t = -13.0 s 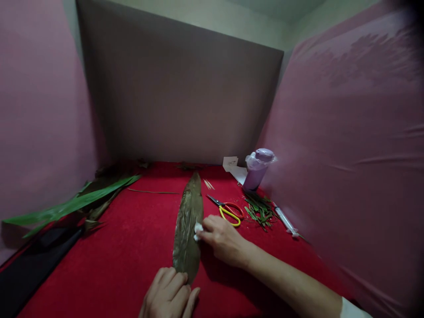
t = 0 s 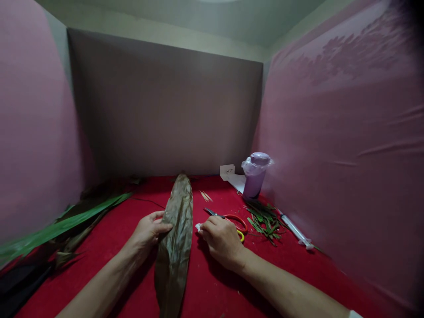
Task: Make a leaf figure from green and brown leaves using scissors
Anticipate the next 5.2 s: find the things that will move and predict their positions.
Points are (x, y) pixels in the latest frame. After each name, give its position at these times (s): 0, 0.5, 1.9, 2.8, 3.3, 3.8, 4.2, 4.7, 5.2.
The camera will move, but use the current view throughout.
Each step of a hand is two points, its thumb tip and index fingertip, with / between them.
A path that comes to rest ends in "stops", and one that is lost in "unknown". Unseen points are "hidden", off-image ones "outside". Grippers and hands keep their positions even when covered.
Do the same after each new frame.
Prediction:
large brown leaf: (178, 234) (185, 228) (191, 234) (189, 235) (190, 233) (188, 233) (184, 239) (193, 223) (196, 222)
left hand: (175, 225)/(170, 214) (185, 223)/(175, 211) (203, 243)/(197, 233) (198, 241)/(198, 235) (194, 231)/(195, 235) (195, 229)/(196, 237) (193, 227)/(191, 235) (202, 239)/(205, 238) (202, 251)/(208, 245)
right hand: (201, 230)/(203, 234) (194, 231)/(193, 223) (192, 239)/(194, 235) (197, 227)/(200, 234) (194, 237)/(200, 241) (193, 237)/(200, 246) (189, 244)/(194, 254) (199, 233)/(205, 241) (202, 228)/(208, 236)

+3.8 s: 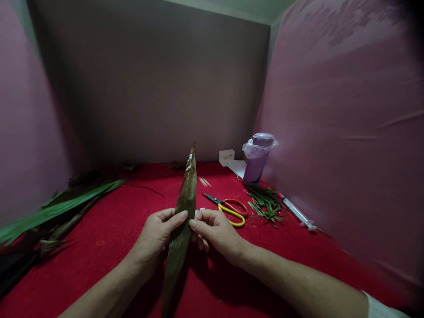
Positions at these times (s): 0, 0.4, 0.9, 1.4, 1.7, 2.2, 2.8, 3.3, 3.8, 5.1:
large brown leaf: (184, 218) (179, 224) (190, 207) (193, 206) (193, 207) (194, 208) (176, 198) (173, 197) stops
left hand: (192, 213)/(193, 221) (189, 211)/(187, 220) (198, 223)/(202, 223) (199, 236)/(206, 229) (201, 238)/(207, 232) (202, 239)/(208, 229) (189, 217)/(186, 217) stops
right hand: (189, 222)/(197, 231) (185, 229)/(191, 239) (195, 217)/(203, 225) (199, 212)/(206, 221) (199, 211)/(208, 220) (200, 211)/(207, 219) (183, 237)/(192, 246) (187, 240)/(191, 246) (186, 242)/(192, 245) (183, 242)/(190, 245)

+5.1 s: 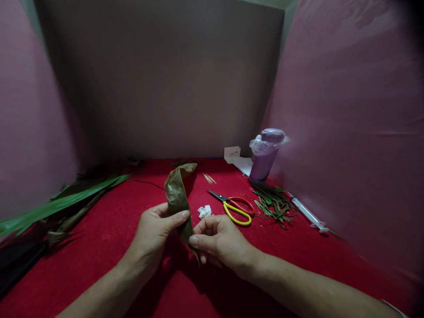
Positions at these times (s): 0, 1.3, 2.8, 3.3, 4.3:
large brown leaf: (176, 193) (175, 196) (194, 226) (195, 230) (197, 232)
left hand: (191, 212)/(188, 212) (188, 206)/(184, 211) (206, 241)/(207, 239) (206, 247)/(199, 253) (207, 250)/(198, 256)
right hand: (188, 239)/(195, 243) (186, 240)/(194, 245) (205, 205)/(207, 216) (206, 206)/(208, 217) (210, 209)/(212, 214)

